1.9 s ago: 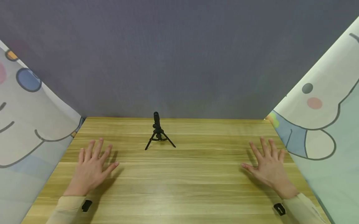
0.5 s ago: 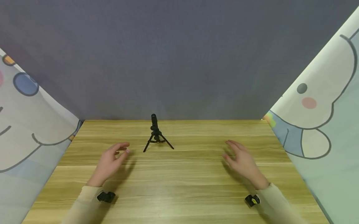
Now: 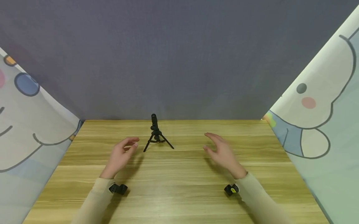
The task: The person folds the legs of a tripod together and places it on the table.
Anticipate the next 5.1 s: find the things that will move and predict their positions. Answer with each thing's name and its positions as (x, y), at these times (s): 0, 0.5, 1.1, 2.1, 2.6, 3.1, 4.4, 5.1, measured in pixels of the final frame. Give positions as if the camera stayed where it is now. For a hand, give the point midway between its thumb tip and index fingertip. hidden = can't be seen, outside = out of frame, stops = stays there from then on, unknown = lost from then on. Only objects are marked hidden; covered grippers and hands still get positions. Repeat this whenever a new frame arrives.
left hand: (135, 143) (143, 139) (148, 139) (150, 138) stops
right hand: (205, 142) (186, 136) (163, 126) (148, 119) (147, 119) (148, 118) (157, 121) (161, 139)

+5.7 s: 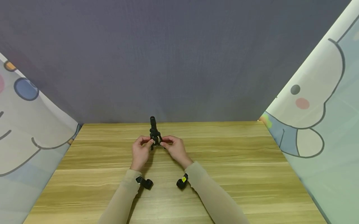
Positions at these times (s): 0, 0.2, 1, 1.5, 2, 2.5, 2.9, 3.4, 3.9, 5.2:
left hand: (150, 141) (150, 141) (151, 142) (149, 141) (149, 143) (152, 146) (155, 147) (154, 147) (154, 146) (154, 153)
right hand: (158, 143) (158, 143) (158, 142) (159, 143) (164, 143) (166, 143) (166, 143) (161, 147) (160, 148) (157, 130)

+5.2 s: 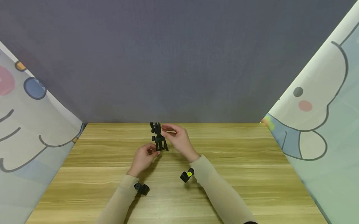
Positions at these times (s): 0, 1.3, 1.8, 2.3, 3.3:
small black tripod: (159, 137) (163, 136) (168, 136) (178, 140) (186, 145)
left hand: (156, 153) (156, 153) (153, 148) (160, 147) (171, 146)
right hand: (160, 130) (162, 123) (180, 124) (195, 131) (204, 145)

